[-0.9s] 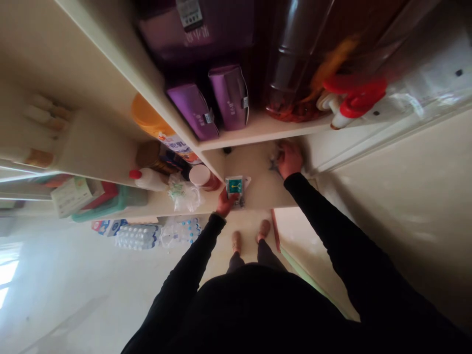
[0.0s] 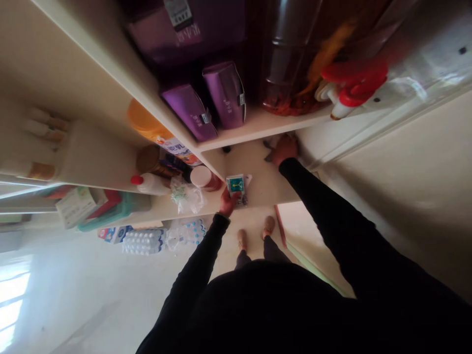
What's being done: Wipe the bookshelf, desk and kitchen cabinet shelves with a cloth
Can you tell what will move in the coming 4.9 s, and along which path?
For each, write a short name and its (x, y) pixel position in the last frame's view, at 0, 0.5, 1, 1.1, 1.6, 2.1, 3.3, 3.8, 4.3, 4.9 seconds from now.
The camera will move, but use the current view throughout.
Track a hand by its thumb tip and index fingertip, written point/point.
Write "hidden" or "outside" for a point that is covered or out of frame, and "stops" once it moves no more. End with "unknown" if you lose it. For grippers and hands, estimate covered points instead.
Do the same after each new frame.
grey cleaning cloth: (279, 148) (276, 151) (266, 208) (276, 196) (270, 223) (311, 189) (311, 193) (289, 216) (297, 190) (291, 197)
right hand: (273, 150)/(283, 140) (270, 147)/(278, 136) (274, 205)/(260, 199) (283, 194)/(270, 184) (275, 215)/(261, 206) (301, 195)/(302, 177) (305, 190)/(305, 179) (295, 208)/(285, 192) (289, 197)/(287, 181) (293, 196)/(283, 182)

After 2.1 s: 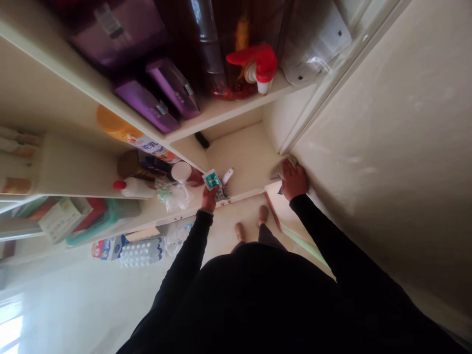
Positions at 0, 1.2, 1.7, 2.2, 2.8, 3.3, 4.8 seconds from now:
grey cleaning cloth: (285, 169) (286, 172) (269, 196) (273, 173) (269, 180) (249, 200) (252, 139)
right hand: (277, 176)/(276, 160) (280, 171)/(279, 161) (273, 188)/(262, 176) (267, 180)/(264, 166) (270, 178)/(260, 167) (253, 200)/(237, 192) (237, 142)/(241, 130)

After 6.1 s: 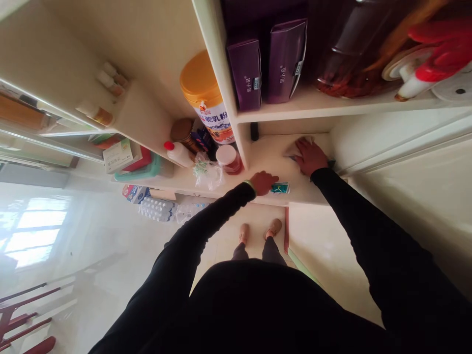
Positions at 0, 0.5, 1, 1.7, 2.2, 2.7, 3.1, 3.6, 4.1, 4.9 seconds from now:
grey cleaning cloth: (304, 151) (265, 198) (308, 183) (315, 164) (283, 147) (287, 147) stops
bunch of green and white medicine packets: (279, 188) (268, 158) (254, 173) (260, 173) (254, 173) stops
long black case: (254, 131) (254, 131) (254, 131) (254, 131) (254, 131) (258, 132) (259, 131) (301, 129) (328, 127) (330, 127)
left hand: (269, 186)/(273, 182) (259, 166)/(262, 157) (254, 176)/(252, 171) (260, 177)/(259, 172) (259, 176)/(255, 174) stops
right hand: (293, 154)/(294, 141) (257, 196)/(248, 187) (291, 181)/(299, 167) (299, 169)/(304, 155) (267, 149)/(274, 141) (253, 130)/(264, 131) (253, 129)/(261, 129) (303, 124)/(303, 128) (321, 135)/(329, 124) (321, 138)/(335, 128)

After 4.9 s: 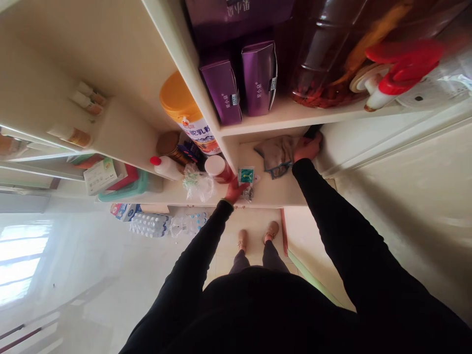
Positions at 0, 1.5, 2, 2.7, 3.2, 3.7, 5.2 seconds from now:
grey cleaning cloth: (276, 154) hidden (282, 157) (286, 164) (266, 153) (254, 165) (235, 157)
bunch of green and white medicine packets: (246, 179) hidden hidden (308, 156) stops

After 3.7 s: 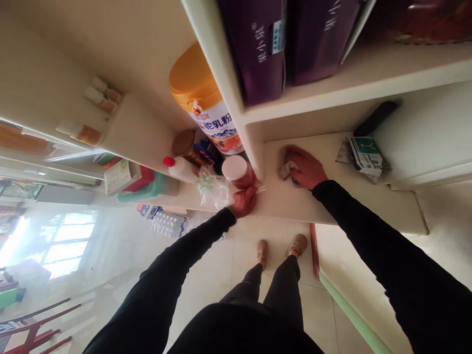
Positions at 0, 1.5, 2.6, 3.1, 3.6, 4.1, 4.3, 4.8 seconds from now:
grey cleaning cloth: (292, 166) (278, 154) (292, 228) (311, 183) (297, 151) (290, 165) (287, 154) (288, 153)
right hand: (287, 168)/(279, 160) (274, 159)/(267, 151) (292, 219)/(287, 213) (296, 197)/(300, 178) (276, 153)/(286, 139) (270, 166)/(272, 154) (269, 151)/(269, 145) (268, 150)/(269, 143)

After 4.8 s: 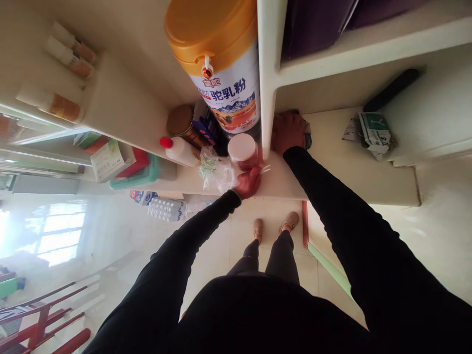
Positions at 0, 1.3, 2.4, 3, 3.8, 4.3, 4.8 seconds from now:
grey cleaning cloth: (292, 132) (293, 169) (290, 160) (291, 133) (289, 168) (294, 141) (287, 178)
right hand: (272, 128)/(272, 121) (273, 170)/(271, 157) (274, 162)/(269, 147) (274, 134)/(281, 120) (272, 172)/(269, 157) (274, 147)/(273, 132) (271, 186)/(264, 174)

